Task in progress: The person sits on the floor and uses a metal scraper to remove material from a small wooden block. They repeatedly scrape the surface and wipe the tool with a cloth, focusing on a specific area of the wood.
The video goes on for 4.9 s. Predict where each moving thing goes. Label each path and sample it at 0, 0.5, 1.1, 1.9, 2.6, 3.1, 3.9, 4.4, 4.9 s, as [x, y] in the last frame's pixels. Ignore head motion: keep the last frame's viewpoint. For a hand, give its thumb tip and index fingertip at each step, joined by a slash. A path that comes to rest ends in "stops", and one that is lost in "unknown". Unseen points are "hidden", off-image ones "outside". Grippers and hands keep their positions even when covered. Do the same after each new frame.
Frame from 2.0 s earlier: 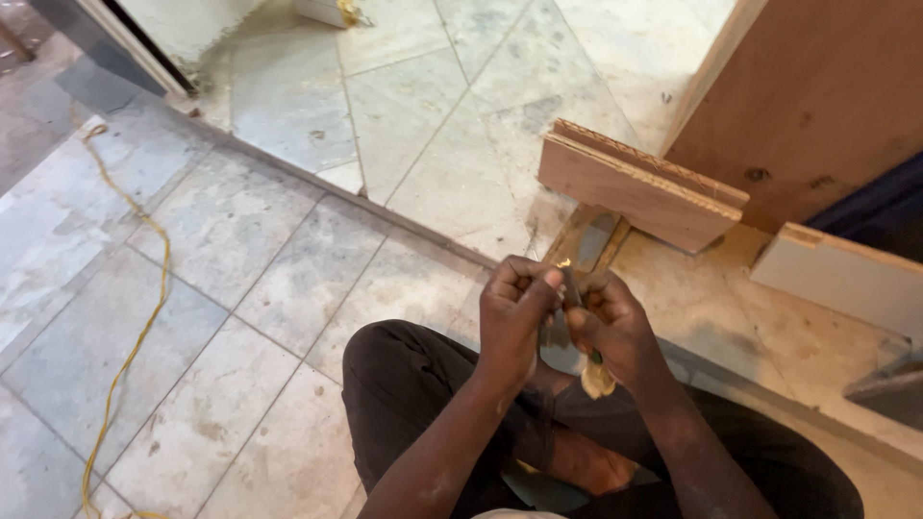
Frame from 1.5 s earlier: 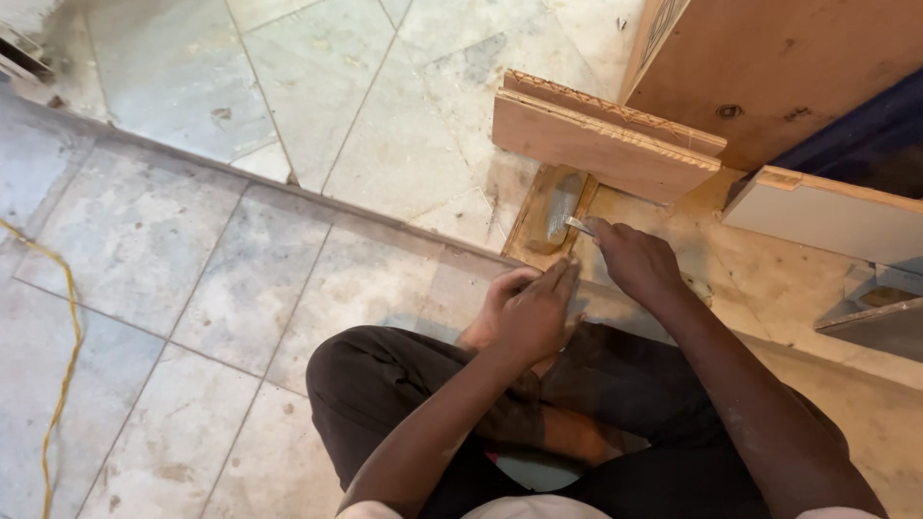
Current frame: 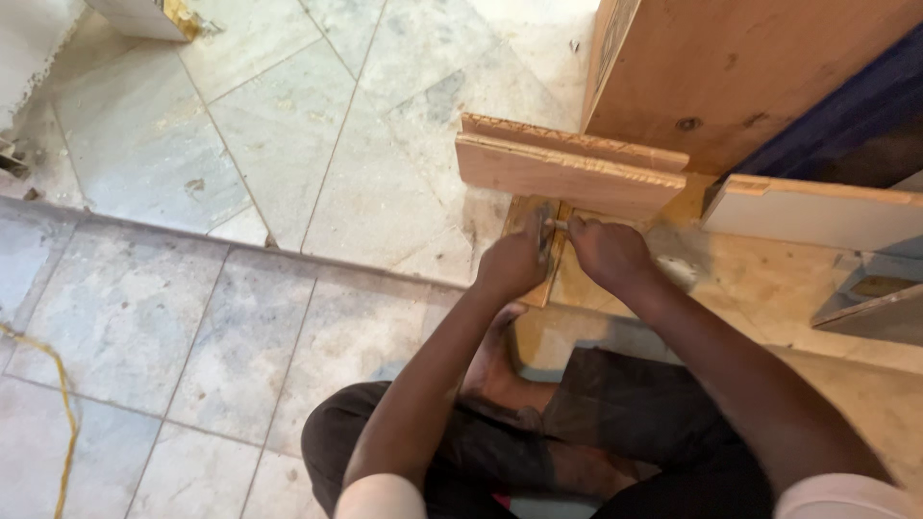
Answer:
metal chisel with green and cloth-wrapped handle: [620, 248] [619, 244] [614, 285] [620, 274] [626, 246] [622, 273] [611, 345] [605, 435] [595, 449]
left hand: [543, 256]/[536, 209] [545, 239]/[541, 191] [534, 283]/[537, 225] [544, 280]/[536, 211] [562, 262]/[549, 191] [555, 288]/[553, 215] [552, 371]/[539, 344] [559, 369]/[560, 351] [541, 357]/[553, 351]
right hand: [578, 240]/[582, 235] [578, 229]/[581, 227] [573, 268]/[574, 268] [583, 258]/[580, 256] [587, 230]/[585, 221] [583, 259]/[577, 254] [568, 319]/[575, 336] [587, 359]/[558, 388] [572, 362]/[553, 390]

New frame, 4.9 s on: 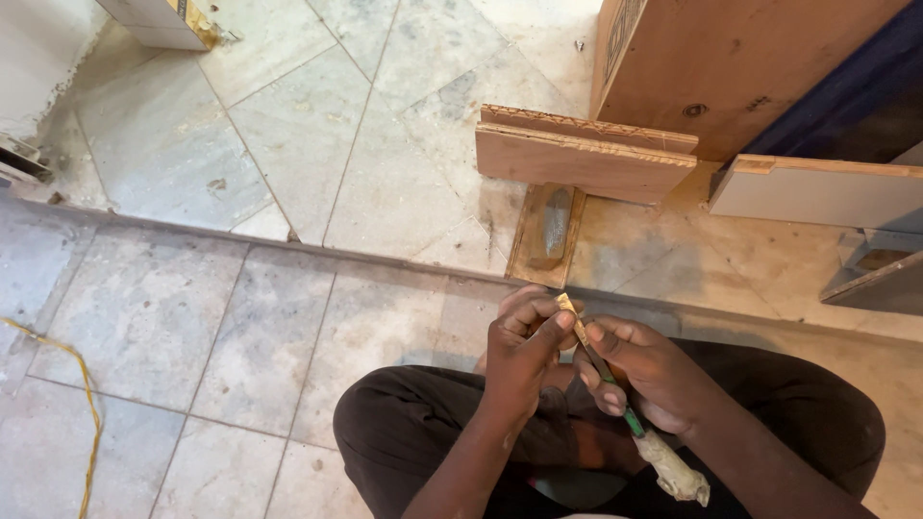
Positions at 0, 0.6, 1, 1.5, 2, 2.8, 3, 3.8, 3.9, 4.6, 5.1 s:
metal chisel with green and cloth-wrapped handle: [623, 401] [606, 386] [603, 363] [581, 346] [588, 349] [591, 350] [596, 331] [604, 317] stops
left hand: [567, 315]/[577, 312] [565, 302]/[574, 300] [545, 282]/[569, 294] [564, 273]/[583, 287] [567, 272]/[589, 289] [565, 275]/[592, 288] [547, 278]/[574, 281] [585, 271]/[605, 277] [589, 273]/[604, 280] stops
right hand: [596, 321]/[579, 351] [589, 311]/[574, 343] [598, 303]/[577, 330] [591, 306]/[559, 314] [596, 306]/[565, 316] [599, 306]/[572, 320] [590, 307]/[576, 304] [592, 308]/[591, 288] stops

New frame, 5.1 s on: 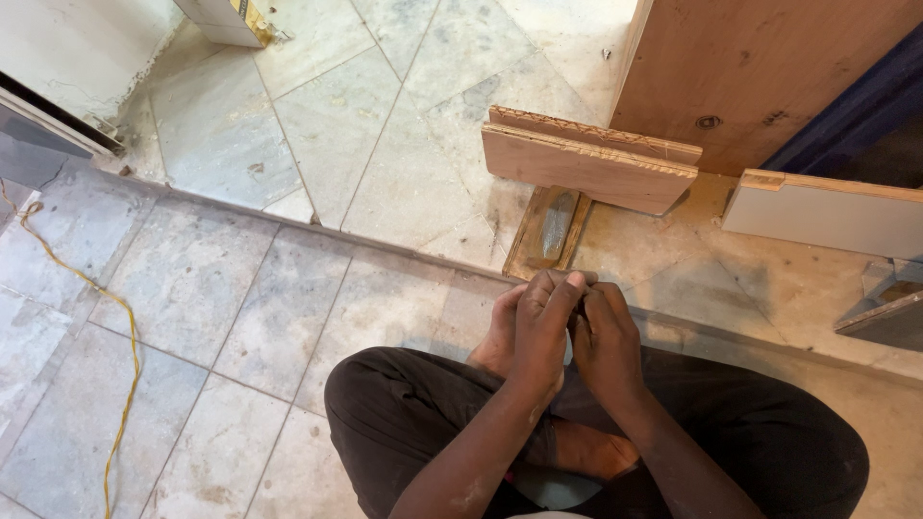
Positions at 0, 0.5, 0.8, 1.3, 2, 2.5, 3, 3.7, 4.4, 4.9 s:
metal chisel with green and cloth-wrapped handle: [588, 323] [594, 314] [648, 271] [638, 249] [651, 252] [651, 248] [647, 230] [648, 240] [647, 252] [648, 233]
left hand: [574, 280]/[588, 284] [558, 280]/[571, 278] [572, 315]/[563, 287] [587, 300]/[560, 242] [579, 289]/[572, 237] [568, 302]/[573, 234] [571, 275]/[570, 211] [561, 293]/[576, 226] [562, 302]/[569, 237] [570, 274]/[575, 211]
right hand: [577, 313]/[576, 291] [570, 301]/[577, 289] [600, 264]/[603, 255] [589, 254]/[588, 249] [597, 248]/[603, 247] [599, 253]/[601, 249] [595, 231]/[599, 233] [599, 250]/[604, 252] [596, 250]/[598, 246] [599, 240]/[603, 239]

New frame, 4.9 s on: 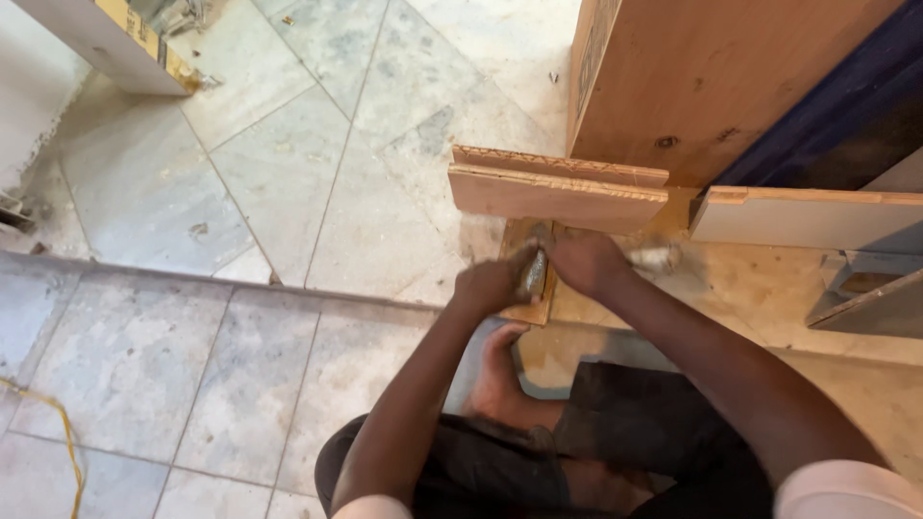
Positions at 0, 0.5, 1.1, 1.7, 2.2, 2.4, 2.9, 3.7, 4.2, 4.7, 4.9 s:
metal chisel with green and cloth-wrapped handle: [607, 252] [604, 310] [582, 410] [576, 428] [571, 425] [582, 329] [601, 284] [607, 272] [609, 259] [610, 260] [609, 275]
left hand: [538, 303]/[533, 237] [526, 371]/[531, 307] [548, 378]/[545, 358] [550, 385]/[545, 382] [538, 382]/[539, 379] [531, 346]/[517, 327] [547, 334]/[521, 278] [553, 312]/[529, 260] [544, 306]/[533, 245] [537, 308]/[534, 251] [525, 331]/[531, 274]
right hand: [561, 264]/[564, 261] [555, 314]/[555, 306] [578, 362]/[546, 373] [580, 380]/[552, 386] [568, 380]/[544, 389] [557, 323]/[563, 326] [556, 286]/[557, 282] [560, 282]/[561, 277] [558, 263]/[560, 260] [559, 267]/[561, 266] [558, 283]/[561, 279]

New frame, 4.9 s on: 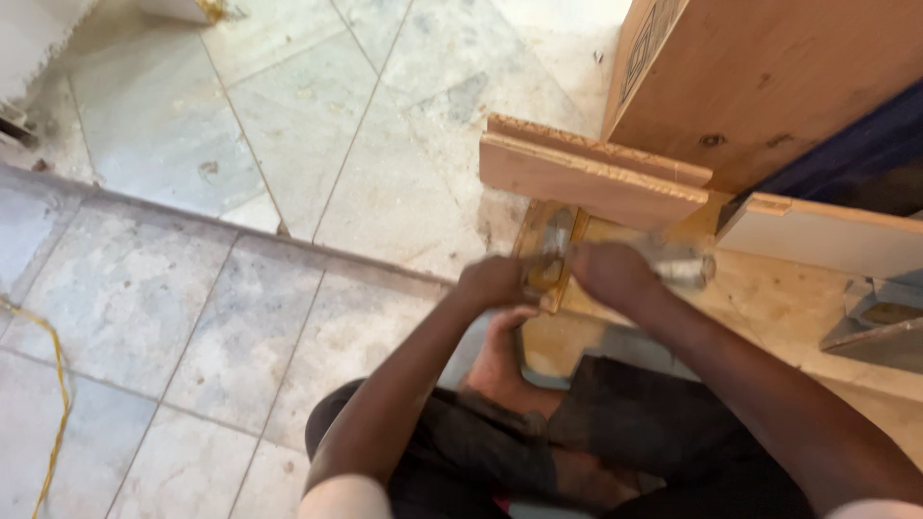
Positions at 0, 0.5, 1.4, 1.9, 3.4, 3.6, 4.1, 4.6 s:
metal chisel with green and cloth-wrapped handle: [636, 264] [635, 241] [637, 230] [603, 318] [631, 430] [633, 430] [634, 431] [630, 423]
left hand: [540, 310]/[553, 253] [547, 279]/[556, 226] [561, 265]/[563, 211] [548, 354]/[543, 320] [601, 399]/[610, 382] [596, 398]/[607, 391] [600, 393]/[604, 404] [581, 378]/[607, 377]
right hand: [581, 266]/[584, 262] [575, 246]/[575, 240] [583, 229]/[584, 228] [562, 312]/[563, 316] [635, 382]/[602, 404] [628, 386]/[590, 402] [628, 395]/[585, 400] [637, 385]/[592, 401]

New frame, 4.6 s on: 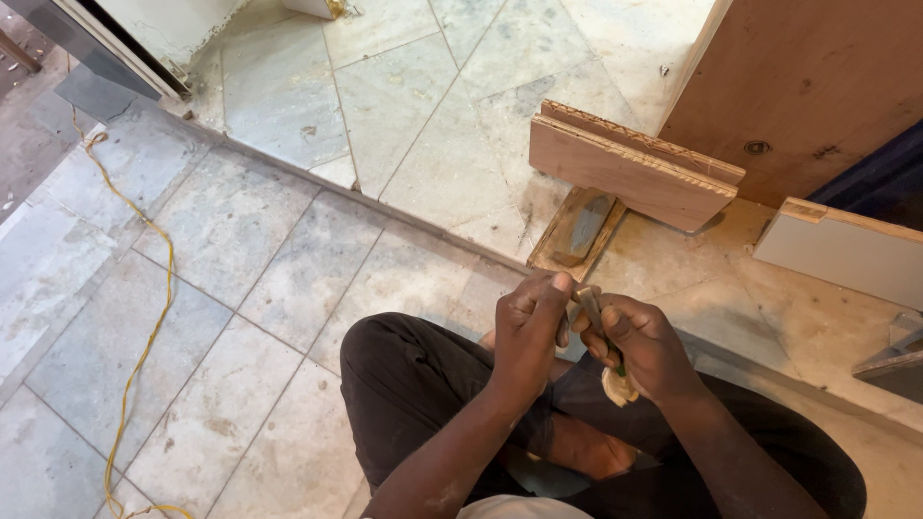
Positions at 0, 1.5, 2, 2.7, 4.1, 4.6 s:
metal chisel with green and cloth-wrapped handle: [606, 347] [585, 322] [590, 311] [586, 313] [639, 274] [648, 260]
left hand: [561, 282]/[588, 293] [579, 290]/[579, 278] [575, 265]/[579, 270] [572, 266]/[574, 269] [578, 296]/[577, 236] [591, 274]/[585, 220]
right hand: [614, 309]/[577, 329] [592, 317]/[565, 306] [574, 310]/[572, 310] [570, 312]/[567, 303] [607, 257]/[614, 263] [604, 245]/[611, 246]

